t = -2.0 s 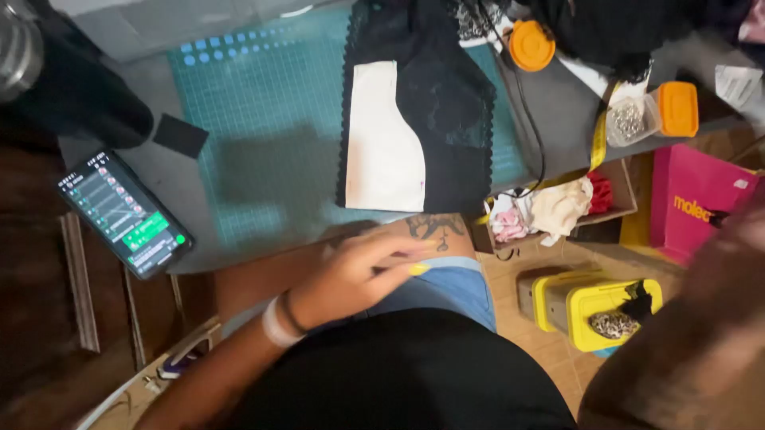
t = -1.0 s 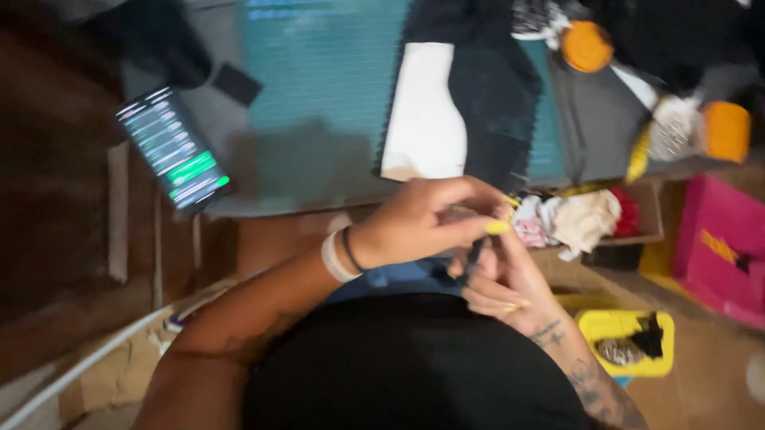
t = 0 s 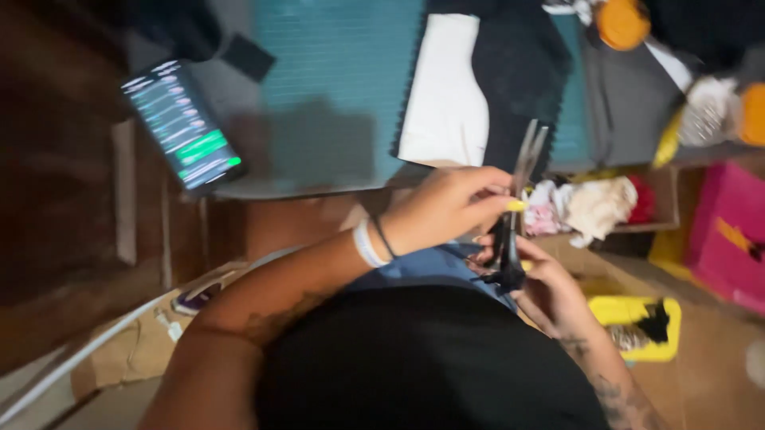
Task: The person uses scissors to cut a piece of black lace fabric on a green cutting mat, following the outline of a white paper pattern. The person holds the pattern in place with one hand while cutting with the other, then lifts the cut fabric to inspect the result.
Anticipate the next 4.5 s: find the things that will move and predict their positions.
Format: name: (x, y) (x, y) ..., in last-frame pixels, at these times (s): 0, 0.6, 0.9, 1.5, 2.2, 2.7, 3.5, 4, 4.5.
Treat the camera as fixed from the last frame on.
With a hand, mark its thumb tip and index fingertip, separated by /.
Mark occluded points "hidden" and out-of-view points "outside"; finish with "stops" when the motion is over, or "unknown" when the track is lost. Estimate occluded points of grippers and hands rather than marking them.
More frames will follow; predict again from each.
black-handled scissors: (515, 209) (479, 254) (470, 250) (469, 238) (468, 230) (467, 223) (466, 226) (469, 222) (471, 214)
black lace fabric: (507, 62) (502, 88) stops
left hand: (509, 203)/(511, 183) (466, 174)/(484, 155) (472, 178)/(477, 163) (477, 174)/(479, 162) (451, 160)/(459, 127) (449, 160)/(455, 126) stops
right hand: (513, 280)/(494, 240) (495, 327)/(453, 304) (478, 320)/(443, 306) (471, 293)/(441, 287) (467, 286)/(449, 273) (464, 278)/(447, 274) (451, 277)/(450, 273) (453, 271)/(452, 275) (454, 263)/(453, 253)

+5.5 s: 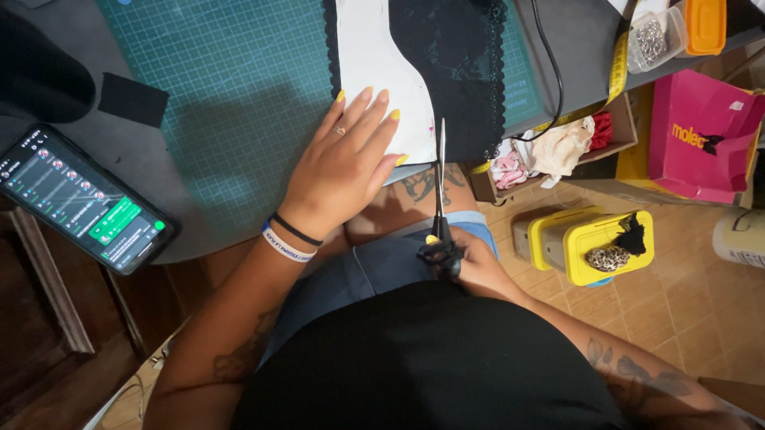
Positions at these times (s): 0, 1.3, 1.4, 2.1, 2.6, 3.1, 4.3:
right hand: (433, 256)/(429, 249) (432, 259)/(430, 253) (432, 260)/(431, 254) (444, 264)/(437, 260) stops

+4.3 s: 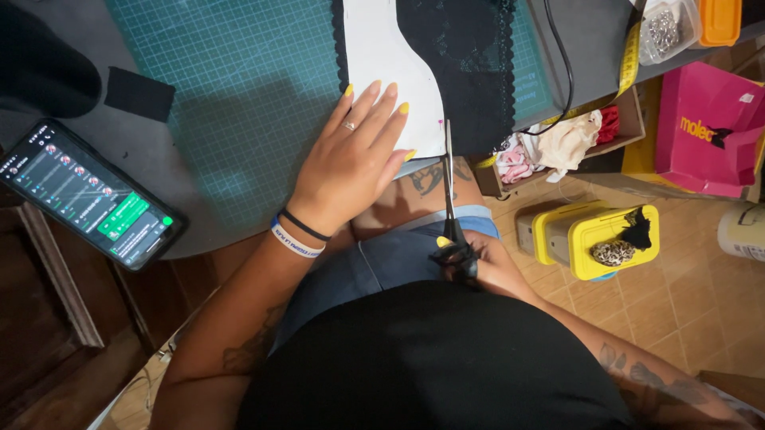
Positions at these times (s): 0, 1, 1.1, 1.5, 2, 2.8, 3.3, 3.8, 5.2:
right hand: (452, 263)/(443, 257) (449, 260)/(440, 252) (450, 260)/(438, 250) (448, 256)/(438, 251) (444, 246)/(440, 242) (440, 248)/(441, 246) (453, 254)/(447, 252) (453, 260)/(448, 255) (445, 247)/(444, 247)

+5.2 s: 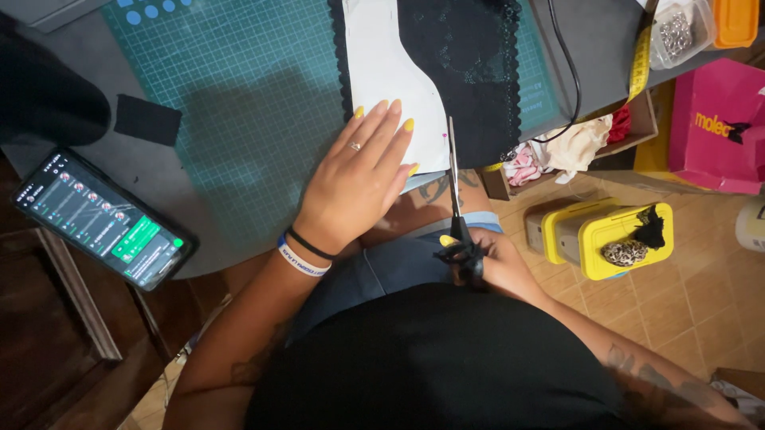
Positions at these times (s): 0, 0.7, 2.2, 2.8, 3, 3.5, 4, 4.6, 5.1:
black-handled scissors: (455, 199) (456, 192) (458, 187) (461, 183) (460, 181) (461, 180) (464, 173) stops
right hand: (451, 259)/(450, 260) (448, 248)/(454, 254) (457, 248)/(458, 249) (463, 239)/(466, 246) (462, 235)/(463, 241) (465, 231)/(468, 239) (470, 224)/(470, 233) stops

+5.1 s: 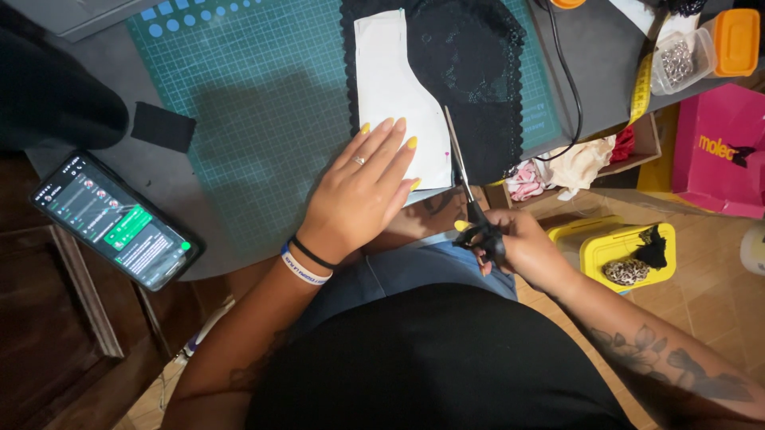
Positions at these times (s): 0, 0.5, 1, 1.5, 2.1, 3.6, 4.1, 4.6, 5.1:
black-handled scissors: (467, 188) (467, 185) (472, 185) (470, 204) (464, 194) (455, 196) (456, 193) (456, 185) (455, 182)
left hand: (419, 177)/(420, 141) (420, 176)/(419, 142) (419, 176)/(419, 142) (410, 182)/(407, 150) (416, 157)/(410, 81) stops
right hand: (474, 237)/(475, 246) (473, 234)/(472, 243) (483, 233)/(478, 237) (487, 257)/(482, 264) (478, 248)/(478, 258) (464, 254)/(460, 255) (465, 255)/(461, 254) (465, 242)/(458, 241) (467, 239)/(464, 243)

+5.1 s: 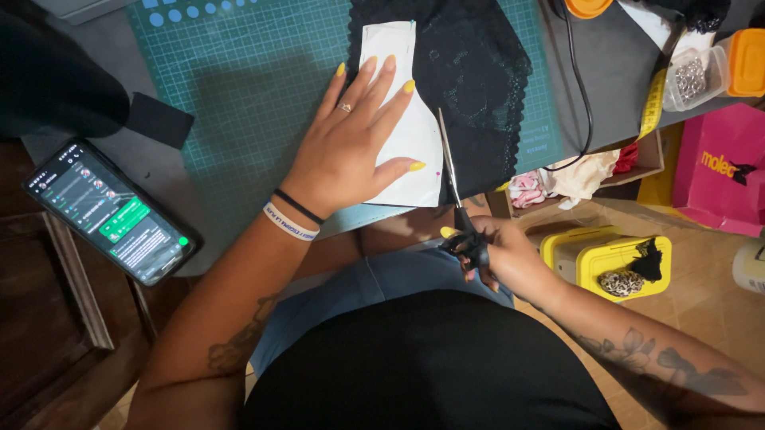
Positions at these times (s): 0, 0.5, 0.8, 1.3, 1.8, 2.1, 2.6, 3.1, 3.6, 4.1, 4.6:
right hand: (464, 251)/(461, 255) (457, 245)/(458, 252) (458, 242)/(458, 250) (463, 249)/(462, 253) (462, 244)/(456, 245) (457, 237)/(466, 248) (467, 255)/(461, 258) (463, 261)/(466, 269) (468, 263)/(464, 267) (463, 259)/(471, 267) (462, 259)/(461, 261)

